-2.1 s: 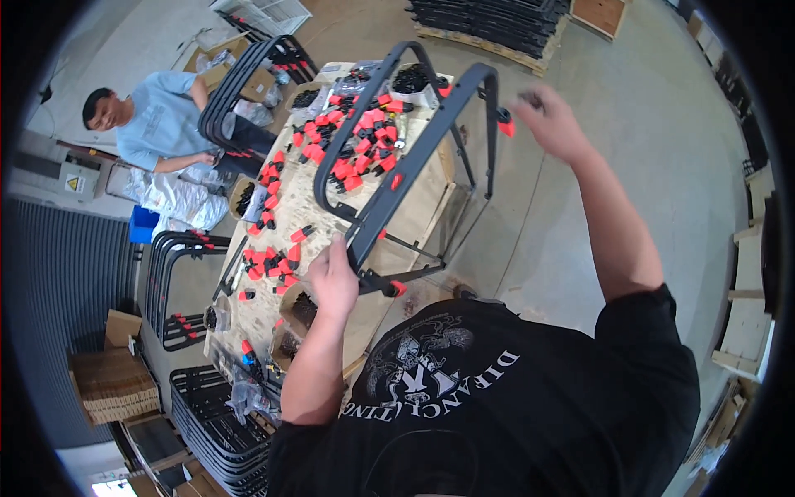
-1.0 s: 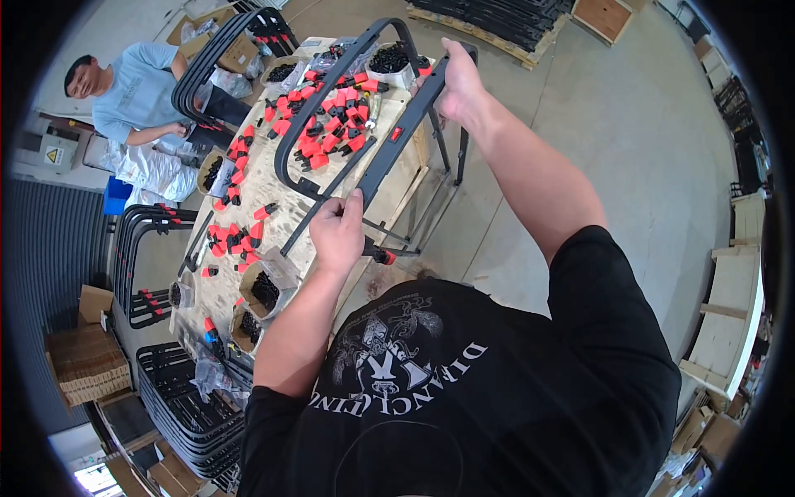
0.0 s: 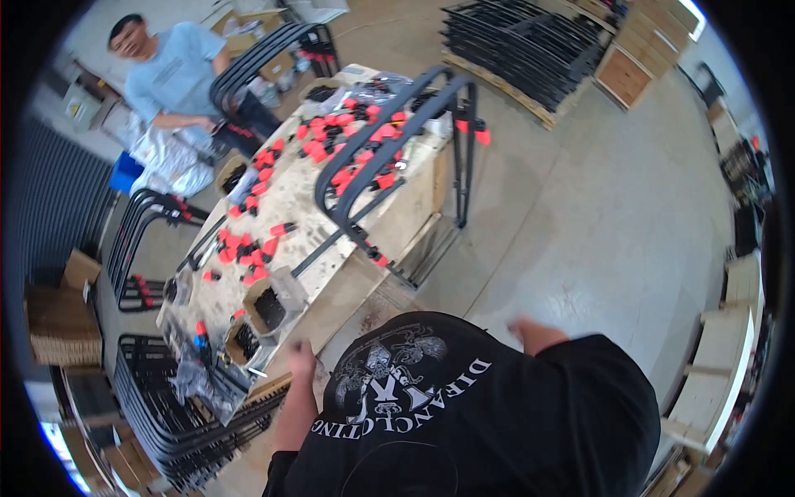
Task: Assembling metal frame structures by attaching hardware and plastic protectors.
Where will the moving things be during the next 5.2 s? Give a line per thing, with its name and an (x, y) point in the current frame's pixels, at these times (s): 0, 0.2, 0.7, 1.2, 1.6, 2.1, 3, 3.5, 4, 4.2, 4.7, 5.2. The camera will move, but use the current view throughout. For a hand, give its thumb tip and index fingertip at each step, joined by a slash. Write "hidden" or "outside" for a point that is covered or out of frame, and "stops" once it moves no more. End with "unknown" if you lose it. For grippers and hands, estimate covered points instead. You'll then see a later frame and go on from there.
black metal frame: hidden hidden hidden hidden hidden (122, 432) (121, 461) outside outside outside outside outside
left hand: (292, 353)/(285, 354) (314, 433)/(312, 436) (314, 429)/(315, 427) outside outside outside (147, 490)/(147, 489) outside outside outside outside outside
right hand: (481, 320)/(482, 323) (447, 340)/(449, 339) (427, 340)/(435, 344) (328, 417)/(342, 418) (268, 452)/(273, 453) (241, 448)/(241, 447) (257, 496)/(258, 493) (282, 494)/(282, 492) outside outside outside outside

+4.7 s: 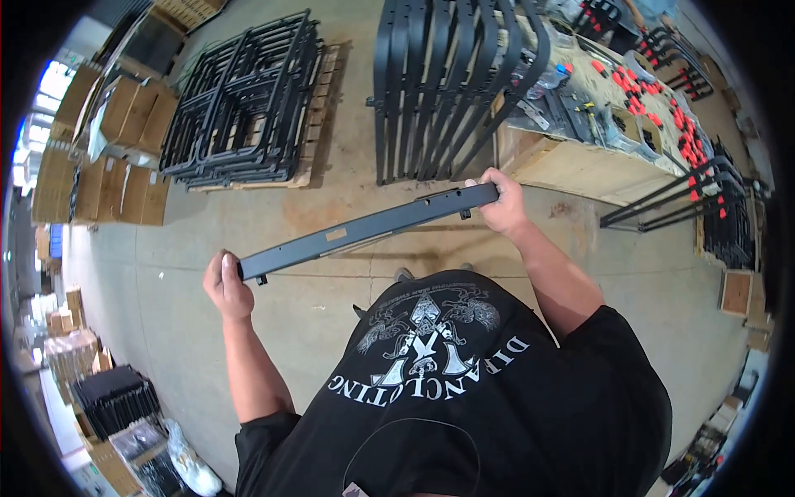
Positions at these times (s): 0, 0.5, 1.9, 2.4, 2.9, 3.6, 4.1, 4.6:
black metal frame: (368, 227) (558, 170) (619, 123) (635, 115) stops
handful of small black hardware: hidden hidden hidden hidden hidden (668, 137) (670, 136) (684, 185)
left hand: (227, 254)/(236, 266) (417, 141)/(424, 162) (587, 78)/(585, 90) (565, 78)/(556, 84) (527, 263)/(518, 270) (581, 213)/(575, 217) (581, 185)/(574, 189) (617, 133)/(613, 126)
right hand: (470, 184)/(486, 192) (663, 161)/(669, 176) (675, 141)/(676, 132) (643, 131)/(637, 124) (629, 141)/(626, 139) (663, 123)/(666, 130) (670, 124)/(665, 121) (685, 172)/(685, 180)

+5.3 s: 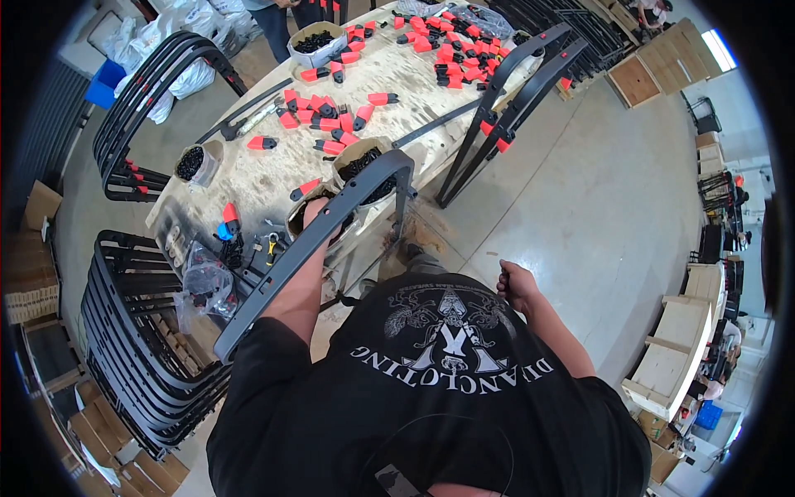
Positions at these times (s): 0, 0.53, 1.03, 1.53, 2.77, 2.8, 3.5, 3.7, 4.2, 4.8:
red and black plastic protector: hidden hidden hidden hidden (303, 150) (299, 151) (330, 224) (326, 230) (328, 230) (346, 252)
red and black plastic protector: hidden hidden hidden hidden hidden hidden (318, 239) (334, 216) (341, 211) (351, 203)
handful of small black hardware: (504, 281) (478, 253) (435, 224) (498, 218) (522, 242) (520, 241) (479, 220) (469, 218) (483, 214) (457, 202)
left hand: (335, 209)/(330, 211) (331, 213)/(330, 215) (385, 218)/(372, 214) (367, 188)/(356, 175) (303, 144)/(292, 143) (294, 146)/(287, 140) (307, 222)/(294, 216) (306, 223)/(299, 221) (322, 205)/(315, 207) (334, 236)/(341, 235)
right hand: (501, 262)/(506, 271) (469, 234)/(469, 241) (426, 209)/(419, 222) (488, 204)/(482, 210) (515, 228)/(512, 232) (513, 227)/(511, 231) (469, 208)/(470, 212) (459, 206)/(460, 211) (473, 202)/(474, 206) (441, 190)/(442, 195)

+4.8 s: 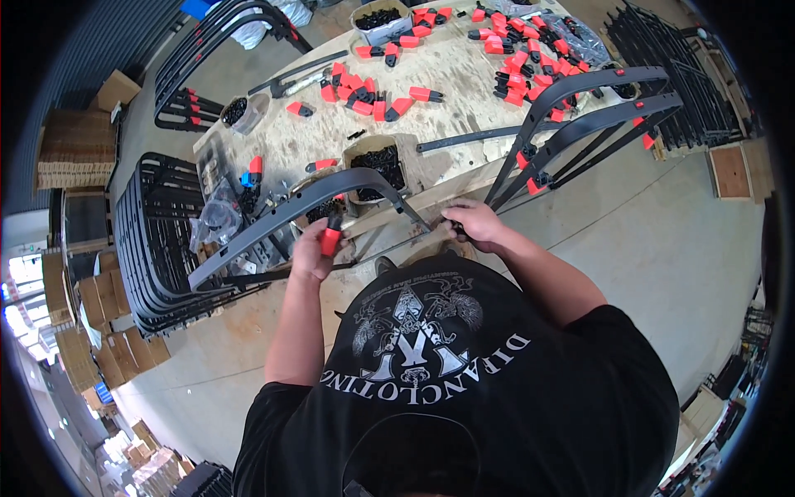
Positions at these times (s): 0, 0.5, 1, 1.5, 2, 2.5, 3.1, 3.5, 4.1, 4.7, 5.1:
red and black plastic protector: (330, 237) (403, 242) (408, 228) (410, 229) (407, 223) (401, 212) stops
handful of small black hardware: (457, 229) (432, 214) (427, 212) (424, 210) (421, 216) (422, 226) (422, 228) (428, 236) hidden hidden hidden
left hand: (323, 220)/(331, 221) (402, 229)/(406, 229) (404, 218)/(411, 212) (408, 229)/(411, 216) (405, 224)/(408, 217) (417, 245)/(411, 227) (411, 242)/(410, 232) (402, 233)/(406, 226) (385, 215)/(390, 222) (385, 203)/(387, 221) (390, 209)/(390, 217)
right hand: (444, 211)/(445, 216) (421, 199)/(419, 203) (414, 197)/(411, 203) (412, 196)/(413, 202) (406, 202)/(412, 211) (423, 185)/(402, 217) (416, 201)/(406, 220) (411, 226)/(410, 233) (407, 215)/(415, 208) (405, 210)/(413, 202) (405, 211)/(413, 202)

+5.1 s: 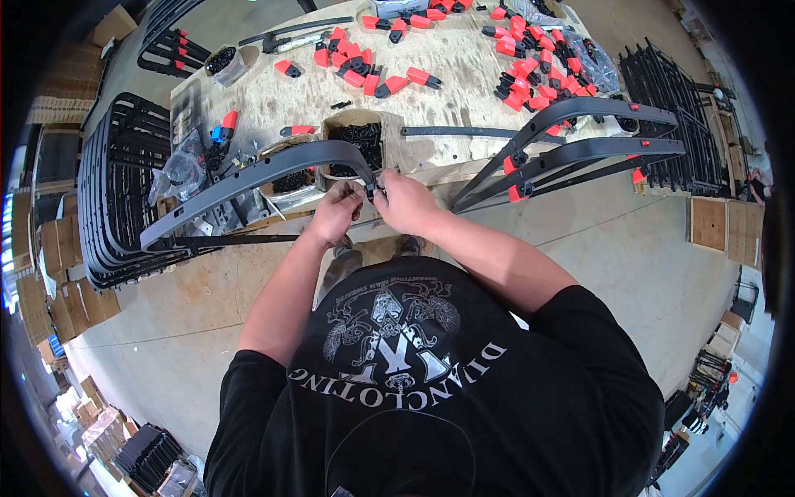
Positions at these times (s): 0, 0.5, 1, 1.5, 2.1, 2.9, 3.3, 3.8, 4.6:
red and black plastic protector: hidden hidden hidden hidden (282, 177) (237, 259) (202, 279) (220, 277) (211, 258)
handful of small black hardware: hidden hidden hidden hidden hidden (234, 268) (200, 284) hidden hidden
left hand: (363, 190)/(362, 198) (353, 186)/(358, 198) (355, 187)/(361, 201) (337, 175)/(334, 176) (284, 163)/(284, 171) (226, 286)/(216, 267) (210, 290)/(207, 276) (197, 257)/(195, 261) (198, 250)/(197, 253)
right hand: (378, 195)/(388, 187) (378, 196)/(389, 190) (377, 195)/(385, 188) (382, 195)/(389, 192) (449, 231)/(452, 233) (240, 233)/(220, 251) (206, 261)/(198, 276) (214, 273)/(230, 270) (209, 271)/(218, 258)

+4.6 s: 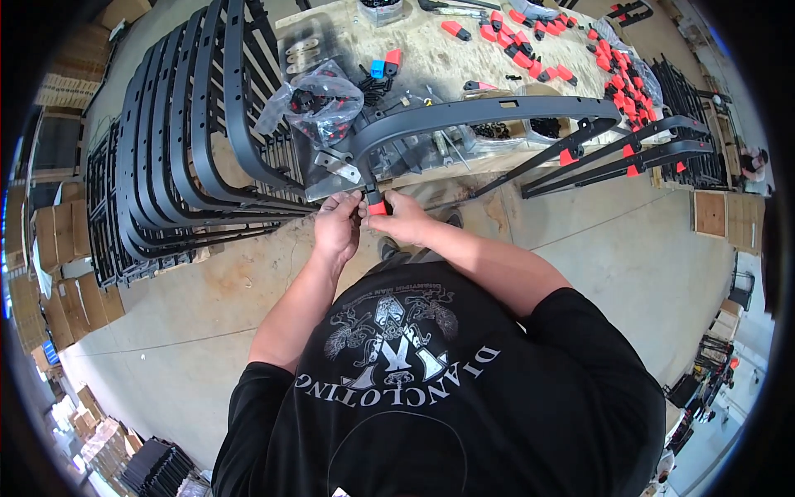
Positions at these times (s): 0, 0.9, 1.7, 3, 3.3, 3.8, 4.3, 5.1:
left hand: (357, 192)/(353, 197) (356, 194)/(359, 196) (389, 227)/(387, 212) (369, 195)/(359, 201) stops
right hand: (369, 223)/(374, 209) (373, 222)/(375, 208) (407, 179)/(384, 198) (383, 185)/(385, 196) (381, 173)/(386, 189) (380, 180)/(379, 190) (381, 179)/(378, 185) (379, 178)/(378, 183)

